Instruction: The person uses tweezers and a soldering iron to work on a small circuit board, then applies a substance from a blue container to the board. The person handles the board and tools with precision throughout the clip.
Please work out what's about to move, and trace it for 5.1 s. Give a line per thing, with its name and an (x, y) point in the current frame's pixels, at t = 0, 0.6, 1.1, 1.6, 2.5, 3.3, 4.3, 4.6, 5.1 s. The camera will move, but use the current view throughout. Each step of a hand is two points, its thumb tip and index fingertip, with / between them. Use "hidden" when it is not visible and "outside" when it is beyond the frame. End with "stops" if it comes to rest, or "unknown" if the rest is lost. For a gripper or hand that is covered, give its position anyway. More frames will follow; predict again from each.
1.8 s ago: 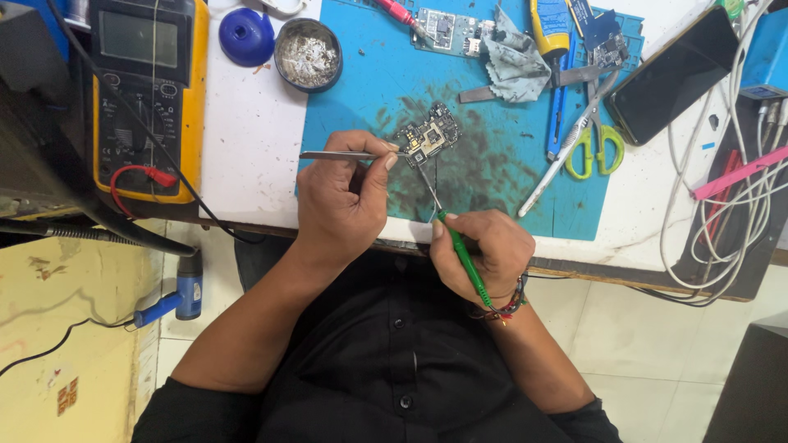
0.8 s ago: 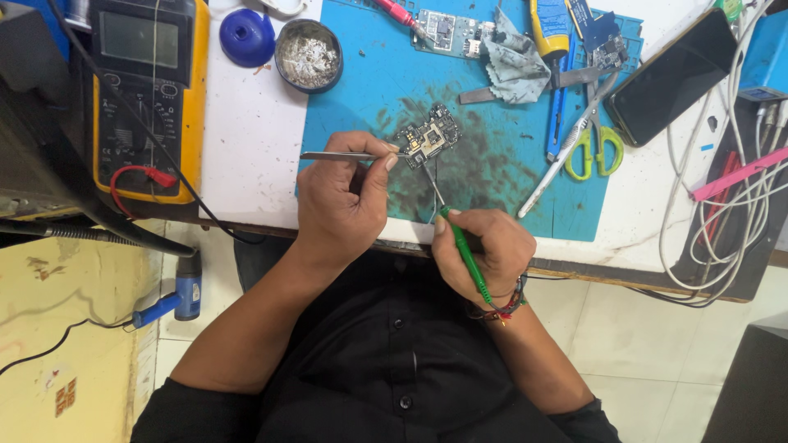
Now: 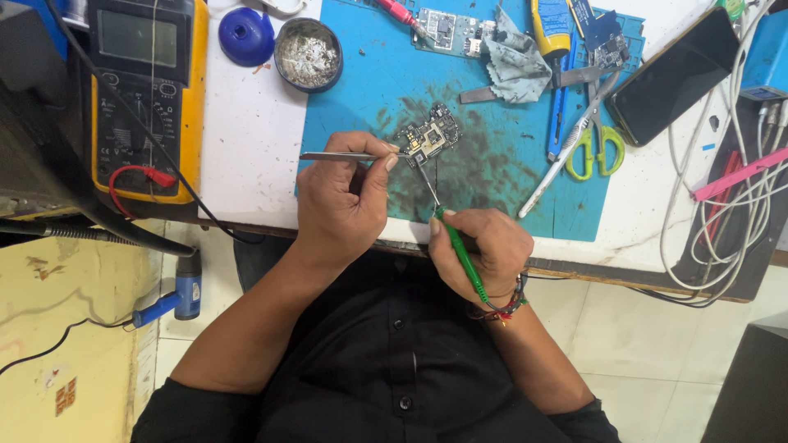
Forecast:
metal tweezers: (350, 156) (338, 155) (347, 148) (344, 158) (226, 60) (241, 68) (211, 92) (314, 153) (373, 161)
green soldering iron: (454, 237) (462, 232) (472, 222) (463, 183) (460, 170) (462, 172) (344, 84) (527, 170) (496, 235)
round dark tin of whitish paste: (308, 54) (308, 54) (308, 54) (308, 54) (308, 54) (308, 54) (313, 83) (323, 86) (323, 86)
left hand: (392, 154)/(381, 151) (385, 153)/(372, 147) (386, 149)/(377, 142) (385, 158)/(375, 149) (272, 44)/(259, 44) (282, 57)/(265, 57) (264, 71)/(241, 73) (364, 147)/(345, 138) (414, 157)/(404, 157)
right hand: (439, 218)/(453, 215) (446, 212)/(461, 211) (447, 202)/(461, 173) (417, 178)/(455, 126) (416, 172)/(447, 131) (418, 175)/(448, 133) (316, 122)/(321, 26) (523, 164)/(539, 107) (479, 214)/(496, 214)

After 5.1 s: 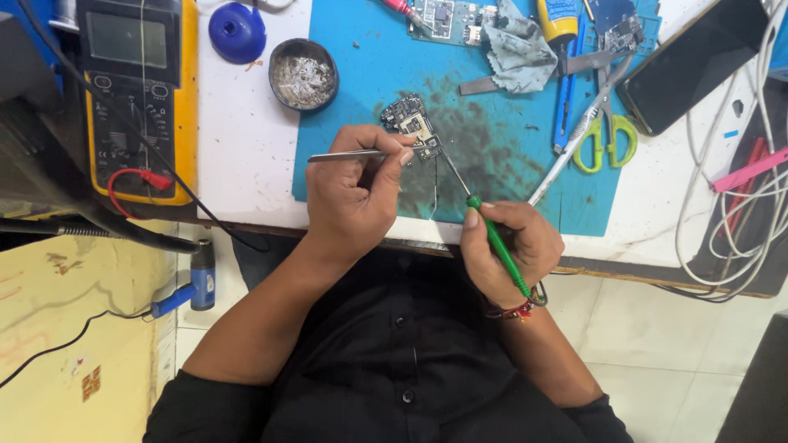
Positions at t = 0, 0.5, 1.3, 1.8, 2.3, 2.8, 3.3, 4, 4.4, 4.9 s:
green soldering iron: (490, 229) (485, 228) (482, 229) stops
right hand: (474, 207)/(490, 208) (468, 208)/(483, 208) (465, 208)/(482, 210) (463, 208)/(478, 210) (462, 207)/(478, 210) (464, 208)/(479, 211) (464, 208)/(477, 211) (457, 212)/(471, 213) (456, 213)/(467, 211) (462, 209)/(473, 210)

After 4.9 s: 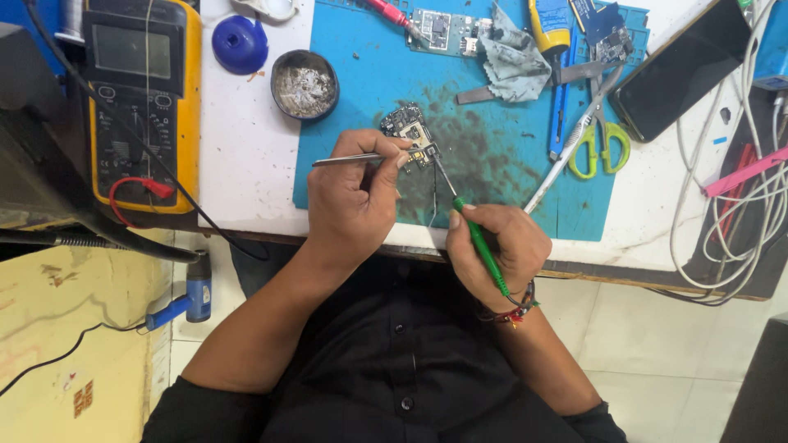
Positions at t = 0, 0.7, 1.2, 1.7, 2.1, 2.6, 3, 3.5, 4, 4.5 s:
metal tweezers: (362, 158) (360, 158) (360, 159) (361, 159) (360, 156) (362, 155) (361, 158) (361, 157) (360, 157) (337, 163)
green soldering iron: (474, 230) (476, 228) (472, 231) (472, 230) (473, 229) (475, 230) (475, 232) (473, 231) (472, 231) (474, 189)
left hand: (398, 151)/(390, 151) (400, 152)/(390, 152) (403, 152)/(390, 152) (403, 151)/(390, 151) (402, 150)/(389, 150) (402, 152)/(389, 150) (401, 152)/(389, 150) (402, 154)/(390, 151) (400, 152)/(387, 150) (380, 159)/(360, 147)
right hand: (459, 210)/(471, 211) (460, 208)/(471, 207) (456, 214)/(467, 210) (457, 213)/(469, 210) (456, 212)/(467, 210) (456, 210)/(470, 211) (458, 212)/(470, 211) (455, 215)/(469, 212) (456, 215)/(468, 212) (455, 187)/(458, 152)

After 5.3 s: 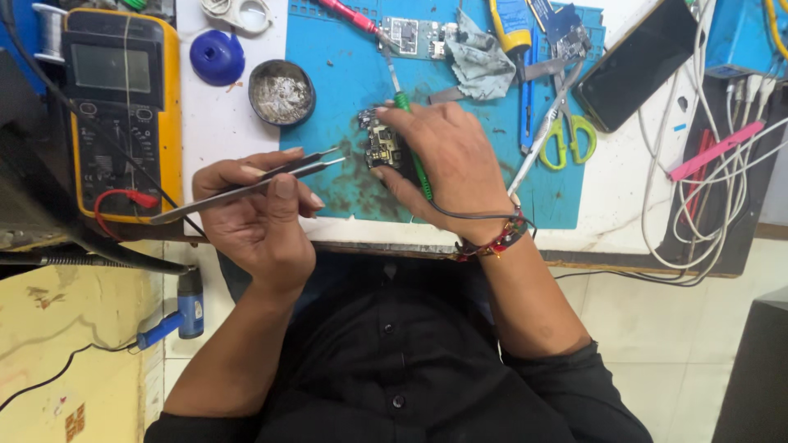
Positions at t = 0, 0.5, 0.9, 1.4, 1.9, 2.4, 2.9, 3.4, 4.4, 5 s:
metal tweezers: (252, 187) (262, 174) (324, 180) stops
green soldering iron: (410, 138) (422, 137) (463, 205) (440, 234) stops
left hand: (285, 180)/(256, 176) (304, 163)/(276, 158) (362, 174)/(353, 167) stops
right hand: (385, 173)/(384, 110) (381, 166)/(401, 104) (456, 203)/(462, 178) (426, 221)/(436, 217) stops

